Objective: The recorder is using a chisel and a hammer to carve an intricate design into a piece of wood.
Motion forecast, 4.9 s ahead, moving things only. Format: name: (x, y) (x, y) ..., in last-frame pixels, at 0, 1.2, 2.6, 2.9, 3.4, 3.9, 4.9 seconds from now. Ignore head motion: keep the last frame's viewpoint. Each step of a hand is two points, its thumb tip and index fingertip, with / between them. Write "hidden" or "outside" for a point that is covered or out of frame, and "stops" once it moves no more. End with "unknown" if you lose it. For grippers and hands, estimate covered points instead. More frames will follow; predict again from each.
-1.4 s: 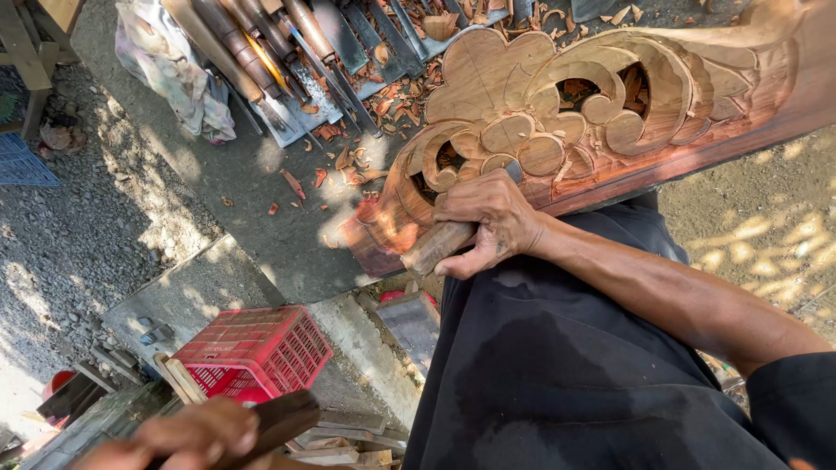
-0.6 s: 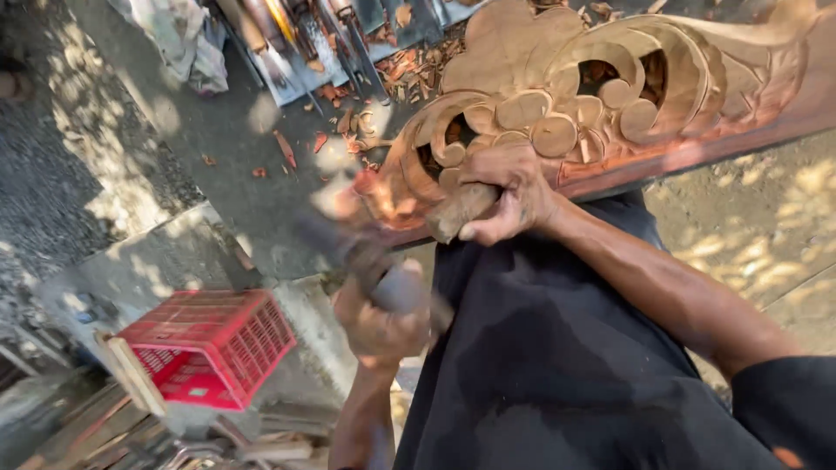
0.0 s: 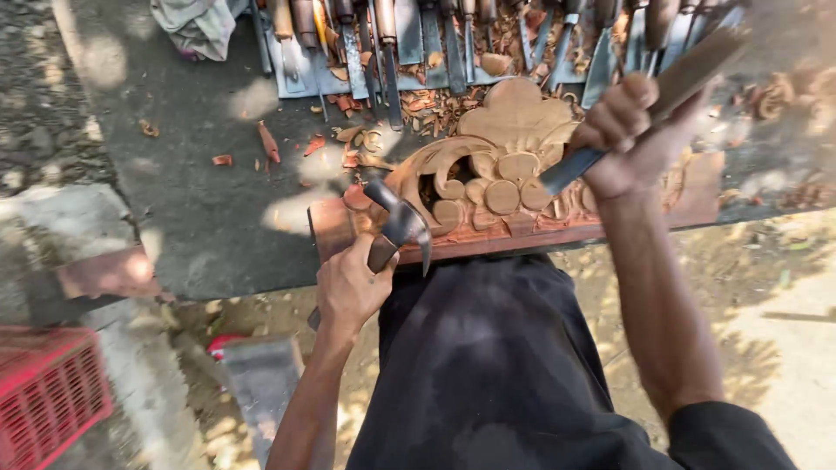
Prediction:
claw hammer with dark handle: (385, 245) (385, 225) (441, 333) (446, 343) (448, 342) (452, 324) (495, 227)
wooden-handled chisel: (640, 115) (650, 124) (507, 135) (476, 153) (469, 162) (471, 164) hidden
left hand: (397, 256)/(380, 249) (404, 241)/(386, 236) (482, 322)/(469, 330) (488, 326)/(477, 339) (486, 325)/(478, 345) (491, 316)/(469, 316) (478, 248)/(476, 237)
right hand: (715, 76)/(656, 120) (710, 105)/(644, 127) (518, 179)/(509, 170) (493, 192)/(488, 184) (493, 200)/(480, 187) (493, 197)/(477, 192) (505, 194)/(492, 195)

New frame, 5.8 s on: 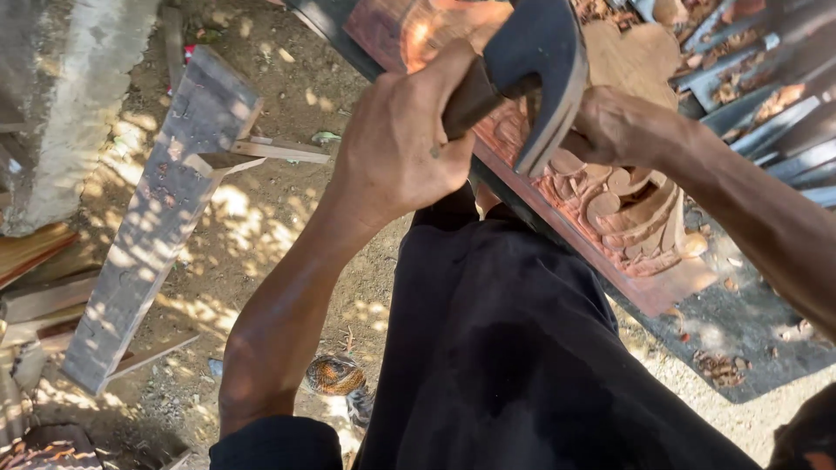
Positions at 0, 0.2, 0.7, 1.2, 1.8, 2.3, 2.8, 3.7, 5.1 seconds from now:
claw hammer with dark handle: (483, 89) (481, 82) (499, 74) (518, 141) (494, 99) (521, 90) (586, 54) (574, 77) (474, 59)
wooden-handled chisel: (564, 131) (540, 107) (551, 108) (558, 112) (568, 118) hidden hidden hidden (588, 158)
left hand: (463, 120)/(463, 90) (469, 117)/(473, 76) (480, 106)/(497, 28) (493, 154)/(507, 99) (470, 133)/(474, 83) (511, 116)/(507, 53) (558, 100)/outside (565, 72)/(574, 15) (443, 74)/(478, 30)
right hand: (560, 141)/(563, 141) (561, 142)/(552, 137) (571, 160)/(544, 132) (553, 167)/(552, 156) (556, 148)/(559, 142) (554, 129)/(550, 113) (571, 144)/(567, 127) (562, 138)/(559, 122) (525, 148)/(547, 131)

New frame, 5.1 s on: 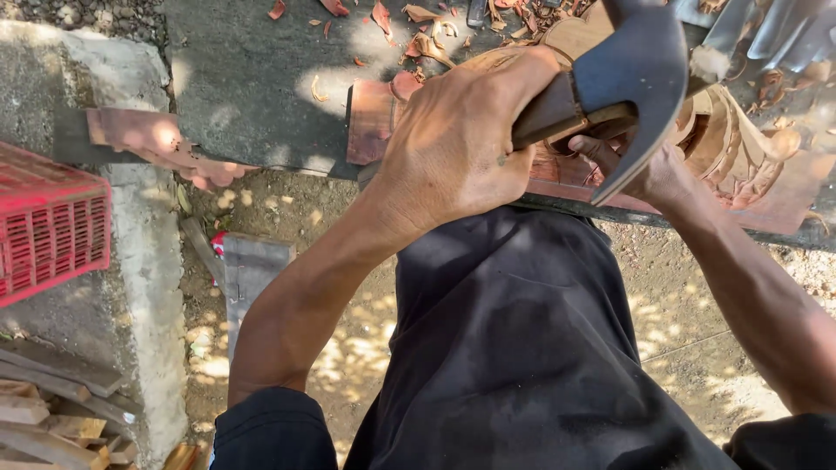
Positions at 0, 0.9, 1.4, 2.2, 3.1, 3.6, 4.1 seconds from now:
claw hammer with dark handle: (555, 107) (585, 109) (620, 99) (547, 89) (714, 0) outside (693, 43)
wooden-handled chisel: (634, 115) (616, 129) (632, 126) (662, 121) hidden hidden hidden
left hand: (527, 135)/(550, 85) (556, 140)/(585, 76) (591, 98)/(617, 64) (519, 121)/(534, 72) (590, 39)/outside (653, 25)/outside (695, 50)/outside
right hand: (571, 144)/(577, 119) (569, 148)/(578, 126) (588, 153)/(588, 144) (560, 148)/(578, 132) (555, 147)/(567, 129) (554, 151)/(569, 129) (562, 164)/(581, 140)

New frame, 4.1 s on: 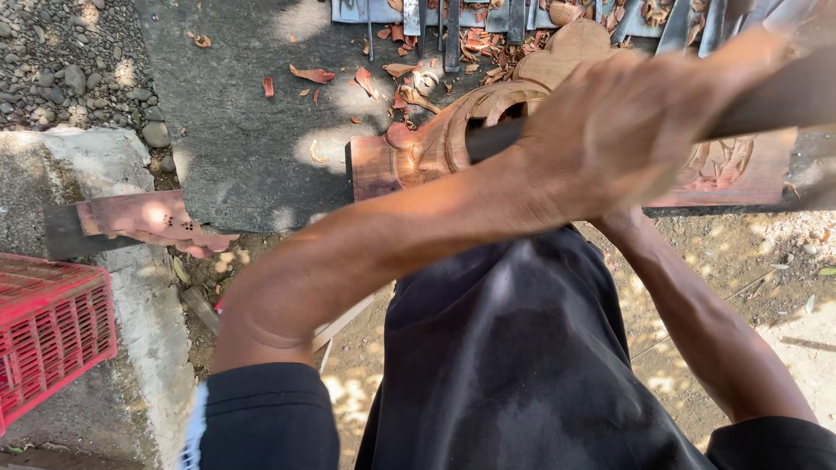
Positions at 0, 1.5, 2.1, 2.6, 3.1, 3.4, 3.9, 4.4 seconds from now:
claw hammer with dark handle: (718, 111) (458, 177) (463, 178) (470, 173) (451, 177) (454, 180) (464, 178) (486, 179)
wooden-handled chisel: hidden (686, 206) (600, 265) (622, 222) (611, 223) (619, 224) (692, 129) hidden
left hand: (720, 115)/(735, 56) (450, 202)/(454, 159) (467, 193)/(453, 181) (478, 187)/(460, 177) (460, 191)/(449, 177) (462, 192)/(450, 182) (471, 190)/(456, 184) (495, 190)/(472, 145)
right hand: (574, 190)/(587, 165) (638, 208)/(647, 210) (575, 272)/(562, 212) (621, 243)/(608, 169) (623, 244)/(593, 183) (624, 249)/(594, 195) (654, 150)/(666, 135) (609, 169)/(619, 157)

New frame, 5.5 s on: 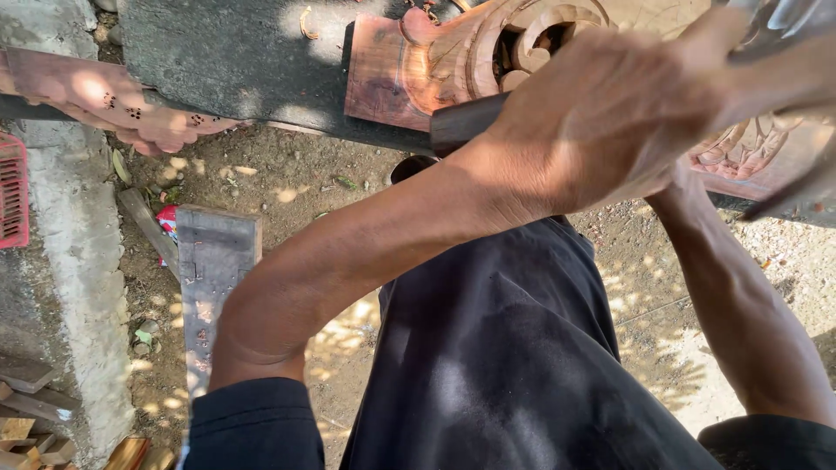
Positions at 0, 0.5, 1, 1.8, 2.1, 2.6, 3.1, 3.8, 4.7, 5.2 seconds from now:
claw hammer with dark handle: (666, 98) (559, 87) (645, 73) (664, 65) (645, 66) (591, 89) (698, 116) (517, 93) (541, 229) (633, 163)
wooden-handled chisel: hidden hidden hidden hidden hidden hidden hidden (724, 65) (660, 147) (660, 98)
left hand: (689, 88)/(707, 43) (740, 44)/outside (710, 20)/outside (734, 30)/outside (809, 33)/outside outside (773, 120)/outside (542, 110)/outside (569, 227)/(533, 209) (650, 178)/(625, 150)
right hand: (612, 125)/(624, 95) (602, 143)/(620, 103) (602, 151)/(615, 132) (603, 143)/(620, 109) (602, 140)/(615, 113) (611, 135)/(618, 119) (622, 144)/(623, 137) (686, 99)/(749, 59) (678, 171)/(656, 137) (659, 116)/(647, 94)

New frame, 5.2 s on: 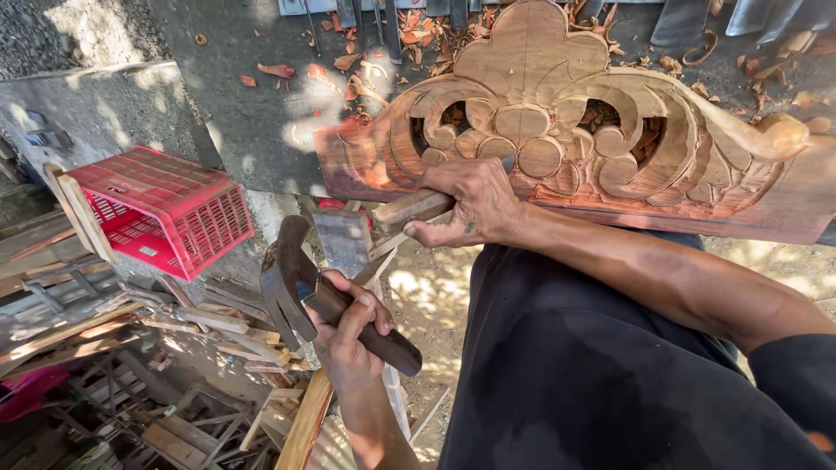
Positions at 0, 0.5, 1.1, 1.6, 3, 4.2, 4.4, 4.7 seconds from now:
claw hammer with dark handle: (327, 300) (354, 301) (362, 283) (366, 285) (387, 282) (416, 271) (394, 288) (392, 297)
wooden-handled chisel: (438, 200) (442, 200) (447, 218) (454, 219) (449, 220) (456, 220) (466, 242) (454, 242)
left hand: (363, 299)/(340, 282) (404, 278)/(380, 257) (397, 280)/(384, 289) (403, 285)/(388, 286) (413, 287)/(404, 279) (437, 274)/(417, 273) (418, 295)/(406, 287) (407, 300)/(411, 295)
right hand: (416, 228)/(432, 195) (435, 222)/(438, 189) (432, 238)/(451, 211) (437, 244)/(468, 216) (432, 210)/(456, 209) (444, 190)/(471, 197) (451, 245)/(473, 234) (433, 227)/(467, 221)

